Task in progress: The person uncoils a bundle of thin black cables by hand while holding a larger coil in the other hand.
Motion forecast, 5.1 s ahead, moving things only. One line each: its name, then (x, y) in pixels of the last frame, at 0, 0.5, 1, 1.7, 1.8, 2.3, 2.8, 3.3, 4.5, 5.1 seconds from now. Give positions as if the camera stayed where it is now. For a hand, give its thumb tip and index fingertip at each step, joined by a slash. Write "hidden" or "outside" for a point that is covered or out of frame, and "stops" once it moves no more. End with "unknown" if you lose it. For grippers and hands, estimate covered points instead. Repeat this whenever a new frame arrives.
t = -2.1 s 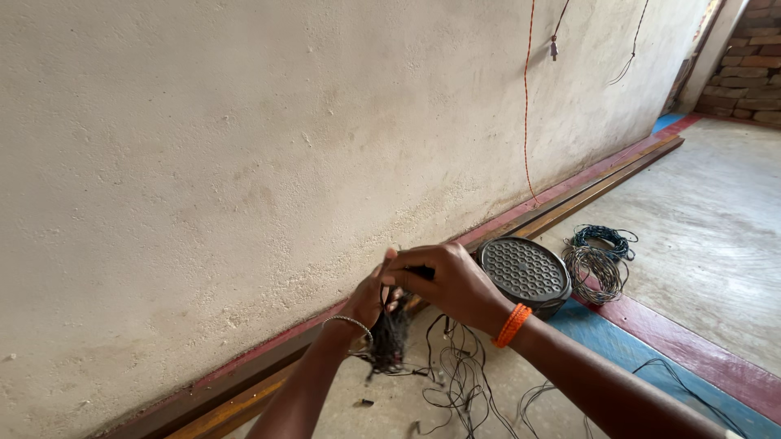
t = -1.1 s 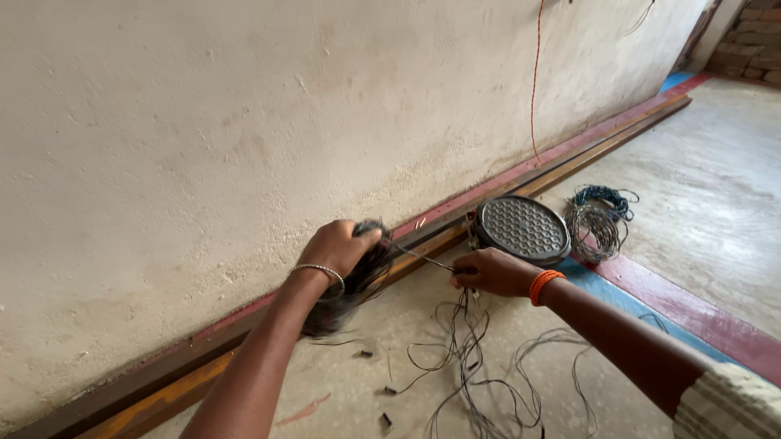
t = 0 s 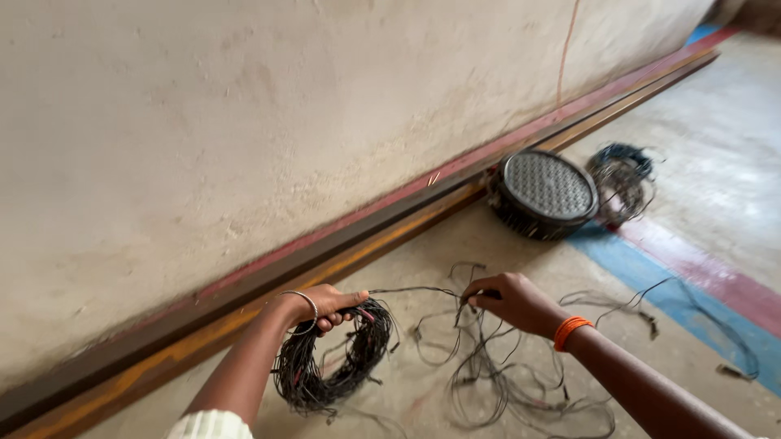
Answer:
tangle of thin black cable: (494, 363) (493, 367) (483, 359) (478, 362) (479, 361) (486, 363) (490, 360) (493, 365) (489, 359) (486, 359)
left hand: (367, 295)/(350, 324) (341, 318)/(339, 271) (419, 301)/(415, 305) (449, 310)/(450, 314) (445, 312)/(447, 318) (446, 322)/(463, 303) (428, 306)/(434, 317) (453, 286)/(441, 314) (427, 262)/(435, 257) (412, 248)/(406, 254)
right hand: (473, 303)/(468, 300) (464, 317)/(458, 315) (466, 317)/(460, 308) (462, 314)/(458, 314) (471, 311)/(463, 306) (451, 328)/(454, 320) (500, 289)/(489, 288) (467, 302)/(466, 272) (469, 327)/(475, 269) (465, 288)/(454, 310)

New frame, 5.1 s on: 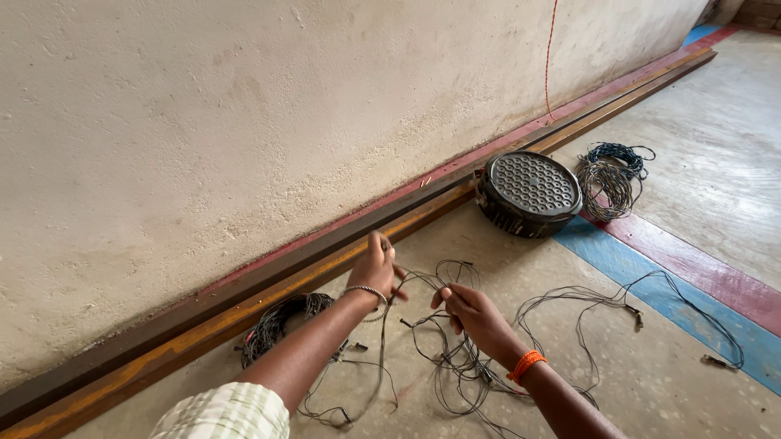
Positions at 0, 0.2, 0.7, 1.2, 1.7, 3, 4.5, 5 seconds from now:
tangle of thin black cable: (464, 356) (469, 359) (485, 354) (485, 354) (484, 356) (527, 308) (525, 342) (512, 352)
left hand: (393, 250)/(389, 256) (402, 246)/(396, 260) (390, 237)/(377, 242) (396, 234)/(391, 241) (372, 250)/(355, 233) (383, 209)/(382, 207) (349, 238)/(351, 228) (375, 282)/(378, 271)
right hand: (443, 288)/(433, 309) (447, 289)/(443, 306) (485, 281)/(490, 281) (470, 279)/(471, 286) (486, 272)/(481, 289) (519, 195)/(521, 209) (563, 211)/(562, 215) (515, 254)/(517, 255)

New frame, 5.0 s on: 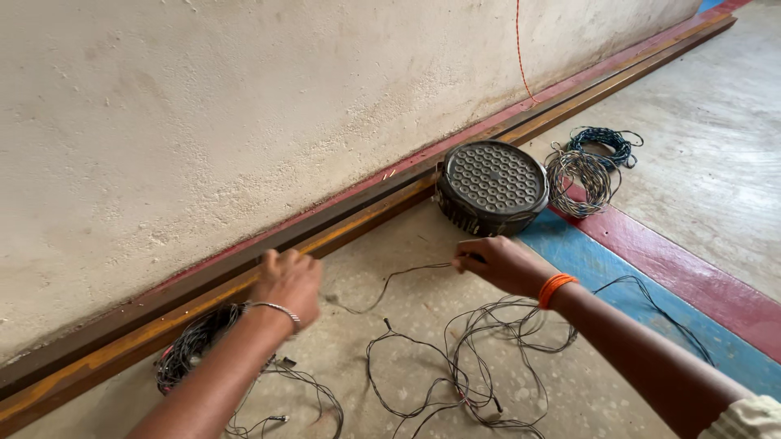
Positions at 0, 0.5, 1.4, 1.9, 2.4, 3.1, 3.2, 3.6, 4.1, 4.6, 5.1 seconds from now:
large coil of black cable: (205, 349) (205, 349) (205, 349) (205, 349) (205, 349) (205, 349) (199, 347) (196, 363) (230, 297) (174, 136) (124, 36)
tangle of thin black cable: (473, 360) (460, 392) (659, 331) (627, 304) stops
left hand: (302, 292)/(311, 278) (364, 307)/(357, 308) (459, 265)/(474, 263) (358, 251)/(386, 230) (224, 296)/(222, 276) (257, 332)/(209, 327) (244, 335)/(201, 334) (237, 344)/(220, 333) (273, 270)/(269, 253) (256, 101)/(273, 101) outside
right hand: (458, 264)/(463, 264) (430, 347)/(422, 324) (645, 302)/(640, 287) (512, 316)/(501, 281) (469, 300)/(457, 269) (289, 349)/(268, 328) (284, 359)/(263, 343) (297, 380)/(263, 353) (319, 314)/(300, 284) (299, 97)/(317, 76) (280, 79)/(314, 22)

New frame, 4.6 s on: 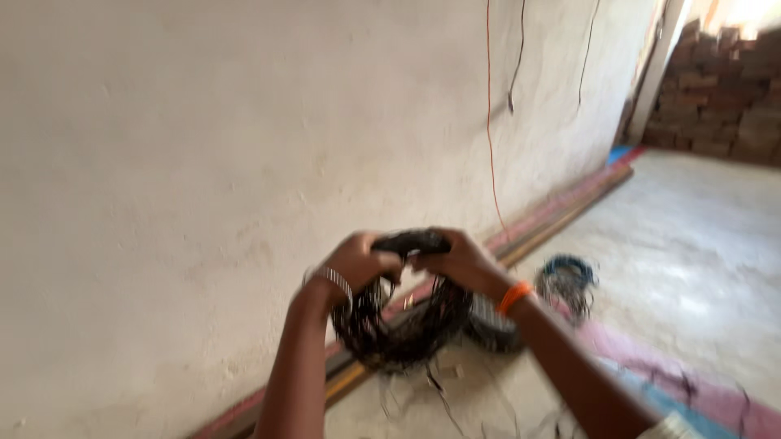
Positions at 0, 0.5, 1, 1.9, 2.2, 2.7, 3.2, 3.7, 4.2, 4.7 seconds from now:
large coil of black cable: (402, 300) (394, 257) (359, 217) (396, 238) (392, 246) (374, 288) (385, 333) (376, 310) (393, 284) (407, 259)
left hand: (399, 273)/(401, 271) (379, 220)/(383, 221) (329, 192)/(334, 194) (364, 211)/(372, 223) (361, 219)/(363, 230) (367, 256)/(363, 258) (402, 325)/(388, 327) (397, 294)/(372, 303) (403, 261)/(384, 243) (397, 219)/(395, 233)
right hand: (409, 267)/(413, 252) (409, 259)/(416, 223) (452, 324)/(457, 321) (411, 339)/(402, 302) (441, 322)/(430, 303) (488, 261)/(482, 262) (492, 211)/(483, 209) (518, 214)/(510, 217) (448, 298)/(449, 233) (418, 257)/(415, 259)

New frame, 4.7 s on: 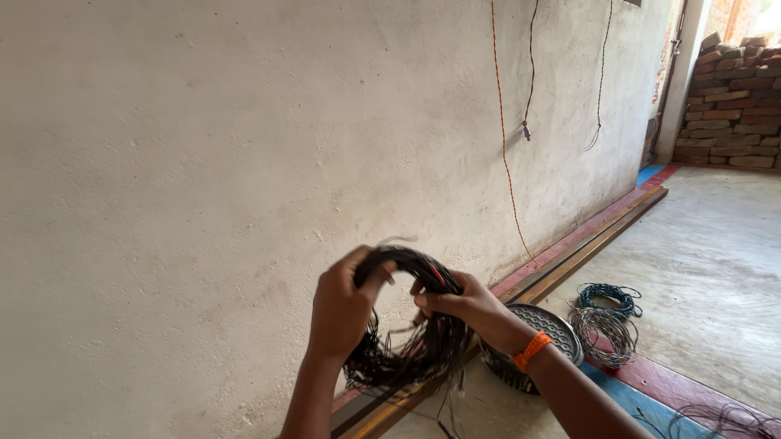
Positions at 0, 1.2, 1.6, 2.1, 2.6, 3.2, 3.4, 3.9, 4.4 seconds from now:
large coil of black cable: (405, 317) (395, 340) (401, 311) (398, 308) (394, 302) (362, 306) (358, 309) (363, 321) (393, 323)
left hand: (394, 264)/(394, 279) (429, 308)/(386, 297) (426, 276)/(376, 260) (413, 262)/(362, 268) (394, 255)/(346, 278) (337, 301)/(311, 295) (337, 301)/(313, 301) (329, 277)/(320, 284) (355, 300)/(339, 291)
right hand: (420, 302)/(418, 301) (413, 345)/(398, 313) (430, 346)/(425, 300) (450, 356)/(441, 303) (451, 324)/(435, 292) (415, 296)/(421, 284) (403, 299)/(415, 294) (389, 348)/(380, 300) (428, 311)/(420, 301)

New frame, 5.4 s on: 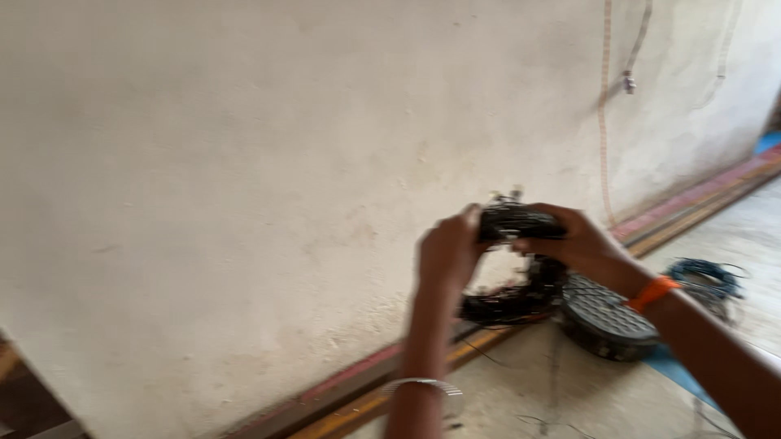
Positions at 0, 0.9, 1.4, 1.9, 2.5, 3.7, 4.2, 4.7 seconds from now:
large coil of black cable: (512, 263) (546, 252) (516, 296) (489, 309) (495, 327) (453, 345) (466, 333) (471, 318)
left hand: (496, 238)/(479, 216) (517, 226)/(509, 213) (502, 272)/(493, 261) (480, 284)/(469, 272) (467, 299)/(466, 296) (447, 324)/(439, 318) (460, 313)/(448, 307) (461, 311)/(448, 305)
right hand: (517, 247)/(510, 220) (556, 243)/(567, 175) (467, 432)/(428, 406) (506, 335)/(485, 294) (447, 412)/(433, 405) (515, 426)/(490, 419) outside (528, 395)/(480, 362)

